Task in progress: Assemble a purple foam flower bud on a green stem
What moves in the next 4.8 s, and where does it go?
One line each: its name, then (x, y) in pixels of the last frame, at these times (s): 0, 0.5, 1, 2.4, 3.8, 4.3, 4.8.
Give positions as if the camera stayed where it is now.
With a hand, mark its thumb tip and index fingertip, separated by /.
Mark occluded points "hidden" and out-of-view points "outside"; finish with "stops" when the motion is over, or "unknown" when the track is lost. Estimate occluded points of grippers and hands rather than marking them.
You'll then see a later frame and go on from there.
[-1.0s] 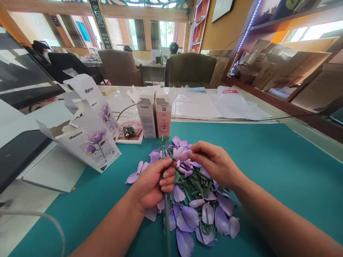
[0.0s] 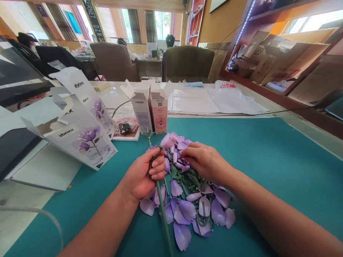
green flower stem with purple bud: (157, 176) (158, 178) (156, 177) (160, 177) (162, 179) stops
left hand: (160, 149)/(161, 155) (162, 150)/(161, 156) (159, 148)/(161, 155) (163, 152)/(166, 159) (165, 153)/(170, 160) (167, 155)/(170, 163) (168, 155)/(172, 163)
right hand: (186, 158)/(181, 162) (188, 196)/(191, 192) (176, 188)/(172, 191) (182, 151)/(178, 155) stops

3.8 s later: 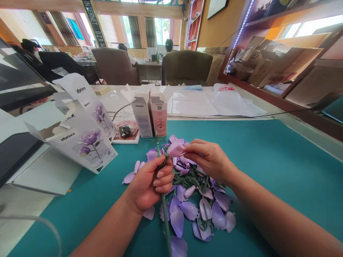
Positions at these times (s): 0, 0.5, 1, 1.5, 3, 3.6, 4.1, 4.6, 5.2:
green flower stem with purple bud: (162, 182) (163, 183) (164, 183) (164, 183) (166, 185) (166, 186) (167, 187) (168, 185) (172, 180)
light purple foam petal: (176, 148) (178, 150) (179, 151) (179, 152) (179, 148) (179, 148) (180, 149) (189, 159) (193, 157)
left hand: (165, 156)/(169, 164) (167, 158)/(170, 166) (168, 158)/(171, 166) (170, 158)/(172, 169) (168, 159)/(172, 165) (168, 159)/(173, 166) (169, 160)/(174, 167) (181, 165)/(179, 175) (188, 171)/(180, 176)
right hand: (183, 154)/(178, 156) (184, 154)/(179, 156) (184, 155)/(179, 156) (184, 156)/(180, 159) (184, 154)/(180, 158) (184, 153)/(182, 157) (184, 154)/(183, 158) (192, 154)/(188, 157) (193, 153)/(196, 152)

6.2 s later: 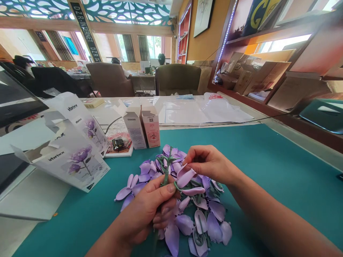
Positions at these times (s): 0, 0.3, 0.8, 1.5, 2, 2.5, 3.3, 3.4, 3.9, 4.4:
green flower stem with purple bud: (163, 194) (163, 194) (163, 197) (153, 200) (149, 204) (148, 198) (159, 197) (160, 197) (160, 198) (162, 198)
light purple foam petal: (183, 171) (183, 171) (182, 171) (168, 160) (166, 158) (165, 157) hidden hidden hidden hidden
left hand: (178, 185)/(172, 190) (179, 183)/(173, 190) (180, 183)/(174, 190) (163, 169)/(157, 185) (158, 168)/(154, 185) (160, 167)/(153, 182) (175, 178)/(172, 187) (175, 179)/(172, 187) (176, 183)/(172, 189) (175, 185)/(174, 190)
right hand: (181, 172)/(186, 168) (181, 174)/(186, 168) (181, 170)/(184, 167) (192, 210)/(189, 214) (154, 256)/outside (165, 194)/(160, 199) (177, 167)/(180, 166) stops

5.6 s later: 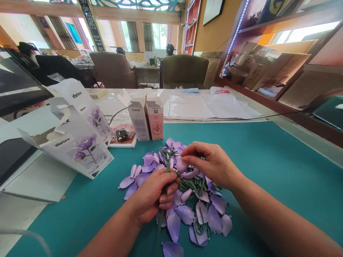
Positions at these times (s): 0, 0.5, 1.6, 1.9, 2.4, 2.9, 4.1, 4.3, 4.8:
green flower stem with purple bud: (165, 186) (165, 180) (168, 180) (164, 179) (166, 182) (164, 177) stops
light purple foam petal: (181, 163) (177, 161) (181, 165) (180, 160) (174, 146) (159, 144) (155, 146) (157, 147) (158, 149)
small green sepal piece: hidden hidden hidden hidden hidden hidden hidden (184, 158) (174, 160)
left hand: (179, 174)/(176, 180) (174, 173)/(173, 184) (176, 176)/(174, 186) (174, 172)/(174, 183) (164, 161)/(173, 163) (168, 165)/(168, 162) (166, 162)/(165, 166) (167, 163)/(168, 165) (163, 159)/(171, 167)
right hand: (183, 157)/(181, 159) (184, 189)/(176, 153) (184, 182)/(179, 160) (186, 176)/(180, 151) (189, 144)/(186, 145) (183, 151)/(182, 156) (184, 165)/(186, 166) (183, 162)/(186, 162) (179, 162)/(175, 165)

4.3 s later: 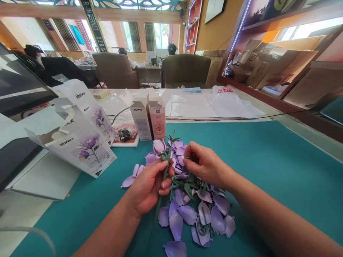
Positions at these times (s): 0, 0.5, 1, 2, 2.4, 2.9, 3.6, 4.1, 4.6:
green flower stem with purple bud: (164, 177) (165, 177) (166, 178) (167, 181) (169, 180) (171, 181) (168, 178) (168, 179) (164, 175)
light purple foam petal: (159, 146) (160, 149) (161, 150) (164, 151) (163, 152) (162, 153) (161, 149) (161, 148) (154, 147)
small green sepal piece: (186, 158) (176, 160) (179, 160) (177, 164) (177, 166) (178, 167) (177, 160) (174, 157) (168, 154)
left hand: (169, 162)/(171, 165) (166, 158)/(173, 167) (168, 160)/(172, 167) (173, 162)/(174, 174) (174, 163)/(176, 174) (176, 163)/(175, 172) (168, 160)/(176, 170) (169, 161)/(178, 167) (165, 159)/(172, 165)
right hand: (185, 162)/(189, 162) (181, 161)/(177, 164) (183, 160)/(184, 162) (180, 161)/(178, 165) (180, 162)/(180, 167) (180, 164)/(181, 171) (179, 161)/(177, 159) (183, 155)/(177, 154) (184, 194)/(185, 185)

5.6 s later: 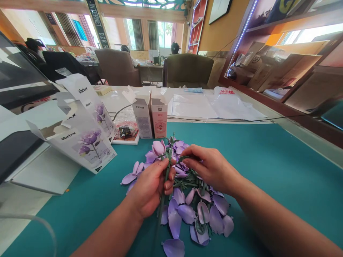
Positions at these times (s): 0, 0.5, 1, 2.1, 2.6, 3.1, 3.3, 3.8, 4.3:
green flower stem with purple bud: (166, 177) (170, 180) (171, 180) (173, 181) (172, 181) (174, 181) (174, 181) (174, 180) (170, 177)
light purple foam petal: (158, 148) (163, 150) (163, 151) (163, 151) (163, 148) (164, 150) (165, 150) (169, 148) (169, 148)
left hand: (168, 159)/(174, 164) (172, 161)/(179, 171) (174, 161)/(178, 171) (175, 163)/(180, 173) (176, 167)/(180, 173) (179, 167)/(181, 172) (182, 168)/(181, 176) (180, 167)/(177, 173) (175, 166)/(181, 170)

